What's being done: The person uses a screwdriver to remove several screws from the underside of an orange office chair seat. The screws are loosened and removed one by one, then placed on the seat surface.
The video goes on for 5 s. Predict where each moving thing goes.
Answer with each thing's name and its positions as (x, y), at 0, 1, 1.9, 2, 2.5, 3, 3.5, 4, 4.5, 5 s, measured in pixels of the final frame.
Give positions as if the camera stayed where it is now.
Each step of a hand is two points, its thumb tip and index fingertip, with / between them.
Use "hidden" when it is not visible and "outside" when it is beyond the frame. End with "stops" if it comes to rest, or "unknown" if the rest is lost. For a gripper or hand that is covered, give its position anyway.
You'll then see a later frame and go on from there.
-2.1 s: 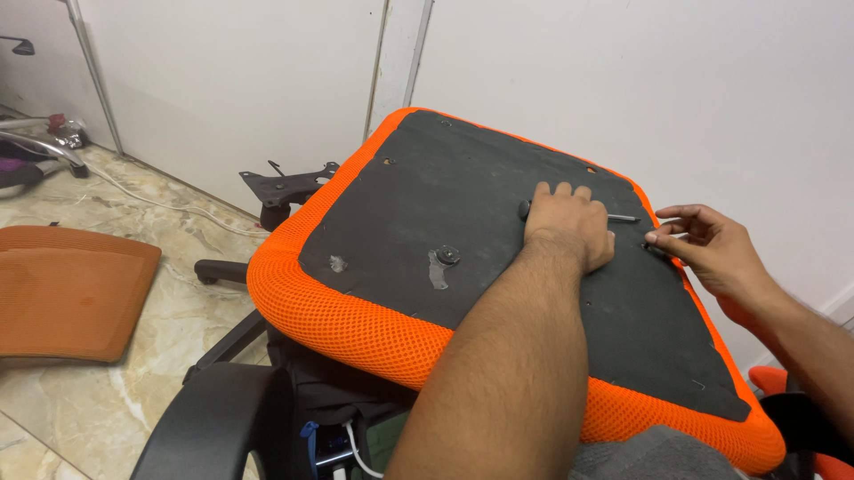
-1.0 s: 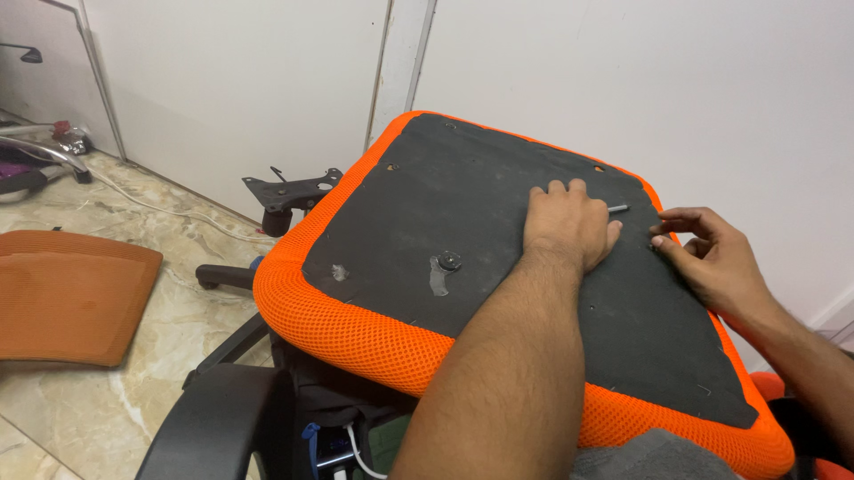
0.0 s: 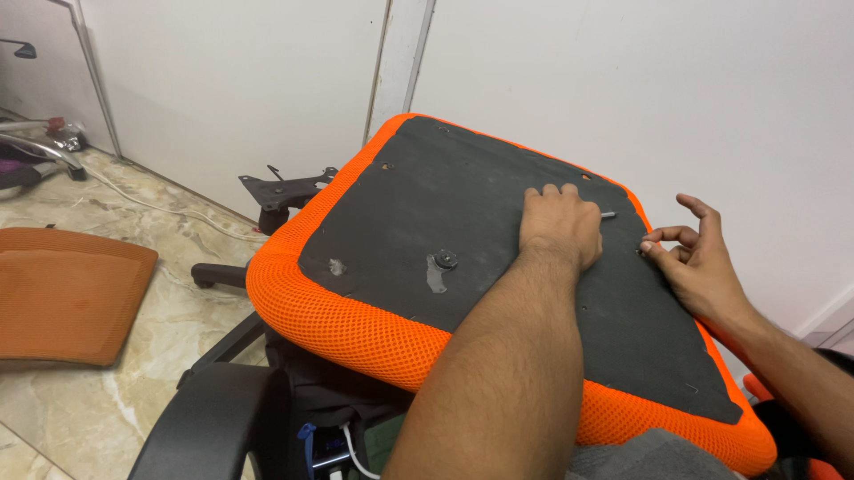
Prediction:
left hand: (589, 239)/(569, 236) (591, 245)/(574, 235) (591, 246)/(576, 233) (591, 244)/(575, 236) (601, 240)/(597, 230) (590, 248)/(588, 246) (604, 247)/(599, 254) (643, 269)/(621, 262) (675, 252)/(634, 255) (674, 256)/(633, 265)
right hand: (647, 246)/(684, 201) (648, 247)/(657, 214) (640, 242)/(648, 223) (643, 240)/(650, 221) (645, 244)/(652, 221) (643, 244)/(652, 225) (647, 242)/(651, 221) (649, 246)/(656, 225) (660, 243)/(654, 225) (664, 257)/(657, 224)

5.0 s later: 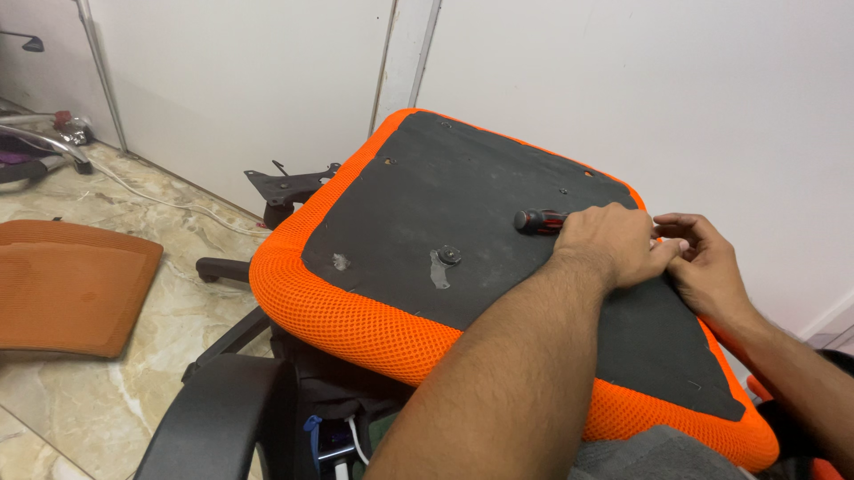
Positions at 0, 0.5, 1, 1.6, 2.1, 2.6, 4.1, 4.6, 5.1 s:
red and black screwdriver: (568, 221) (568, 221) (568, 221) (568, 221) (565, 220) (580, 235) hidden (601, 241) (602, 252)
left hand: (677, 254)/(635, 263) (677, 267)/(654, 257) (632, 266)/(644, 242) (639, 269)/(648, 237) (646, 279)/(622, 223) (636, 274)/(625, 245) (616, 274)/(635, 263) (719, 370)/(697, 310) (685, 358)/(671, 342)
right hand: (666, 255)/(660, 222) (658, 242)/(652, 220) (656, 237)/(660, 220) (653, 239)/(656, 216) (650, 240)/(656, 222) (654, 239)/(656, 222) (646, 244)/(642, 232) (650, 237)/(648, 231) (646, 247)/(649, 234)

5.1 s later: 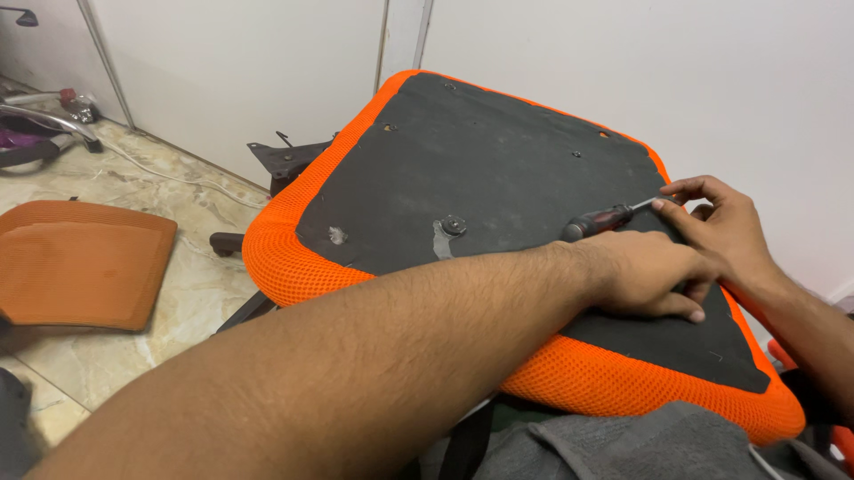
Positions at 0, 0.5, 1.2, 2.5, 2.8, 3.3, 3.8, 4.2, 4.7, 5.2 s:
red and black screwdriver: (614, 217) (582, 180) (552, 174) (549, 176) (549, 176) (549, 174) (549, 174) (549, 171) (545, 171) (544, 184)
short black screw: hidden hidden hidden (659, 212) (660, 212) (660, 211) (659, 211) (659, 197) (605, 207) (601, 212)
left hand: (699, 322)/(685, 307) (620, 212)/(620, 207) (607, 210)/(607, 176) (593, 189)/(577, 168) (590, 191)/(576, 173) (598, 198)/(578, 176) (605, 205)/(583, 180) (611, 213)/(579, 191) (598, 208)/(580, 179) (592, 219)/(576, 188)
right hand: (660, 210)/(664, 196) (662, 203)/(664, 194) (629, 207)/(635, 184) (659, 202)/(662, 191) (659, 203)/(664, 191) (661, 201)/(662, 191) (658, 205)/(666, 192) (660, 204)/(660, 186) (618, 213)/(607, 197) (608, 216)/(604, 194)

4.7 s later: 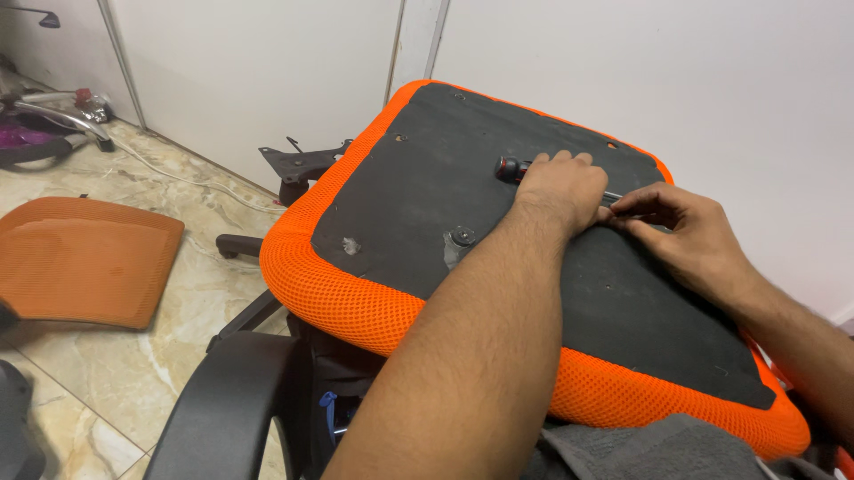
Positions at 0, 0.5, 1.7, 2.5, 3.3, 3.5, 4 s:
red and black screwdriver: (554, 181) (553, 195) (557, 202) (569, 192) (643, 208) (643, 219) (666, 220)
left hand: (607, 221)/(589, 191) (600, 232)/(585, 200) (598, 229)/(584, 199) (599, 204)/(600, 179) (647, 139)/(640, 146) (649, 146)/(648, 152) (669, 145)/(663, 143)
right hand: (627, 226)/(617, 210) (617, 229)/(614, 207) (613, 228)/(607, 214) (609, 229)/(613, 196) (611, 243)/(671, 170) (626, 234)/(664, 172) (633, 223)/(681, 163)

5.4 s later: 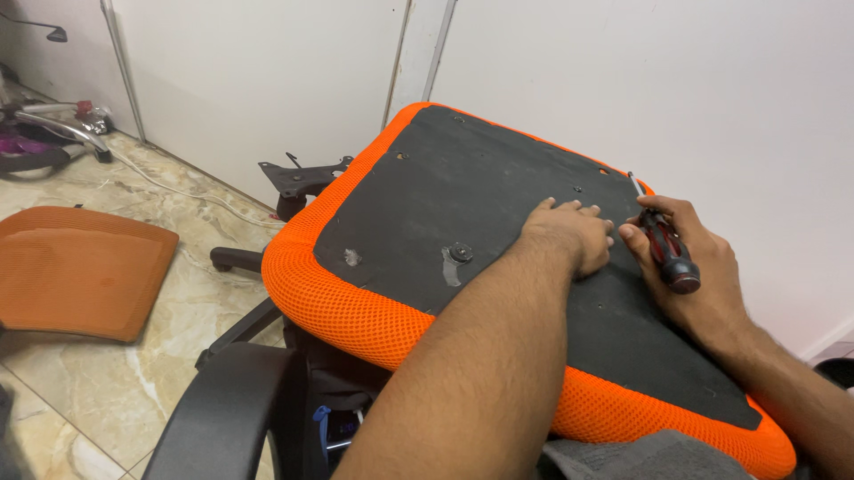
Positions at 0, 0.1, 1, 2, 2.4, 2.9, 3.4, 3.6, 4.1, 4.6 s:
red and black screwdriver: (659, 237) (661, 240) (648, 247) (645, 250) (662, 254) (697, 242) (745, 246) (746, 243) (731, 244) (651, 271)
left hand: (606, 243)/(609, 223) (595, 236)/(596, 217) (581, 252)/(586, 219) (531, 261)/(475, 219) (510, 242)/(453, 187) (613, 274)/(604, 246) (622, 265)/(618, 232) (601, 257)/(600, 237) (604, 232)/(605, 232) (612, 199)/(612, 204)
right hand: (624, 234)/(647, 200) (626, 235)/(648, 204) (611, 247)/(619, 220) (609, 253)/(616, 224) (627, 252)/(638, 231) (661, 233)/(671, 216) (704, 225)/(712, 219) (712, 221)/(708, 223) (717, 211)/(686, 220) (606, 275)/(620, 238)

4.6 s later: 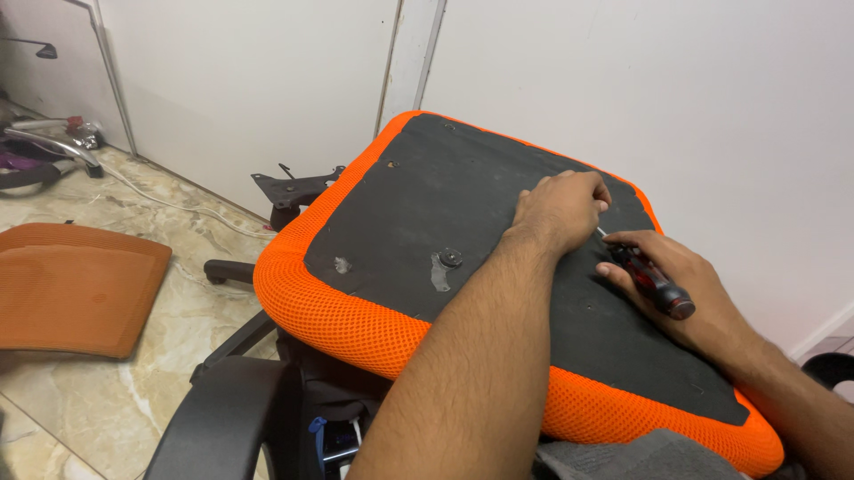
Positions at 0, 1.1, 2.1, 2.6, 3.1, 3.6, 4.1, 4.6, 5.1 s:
red and black screwdriver: (640, 272) (599, 272) (584, 260) (577, 255) hidden hidden hidden hidden hidden
left hand: (601, 202)/(601, 207) (645, 228)/(644, 231) (614, 270)/(618, 255) (604, 256)/(619, 253) (598, 252)/(613, 251) (605, 247)/(612, 240) (599, 241)/(576, 229) (594, 243)/(578, 238) (600, 234)/(591, 234)
right hand: (597, 276)/(609, 240) (633, 264)/(633, 246) (648, 250)/(646, 241) (649, 244)/(652, 234) (655, 247)/(652, 238) (665, 243)/(656, 236) (662, 241)/(656, 236) (654, 245)/(656, 241) (651, 241)/(653, 238)

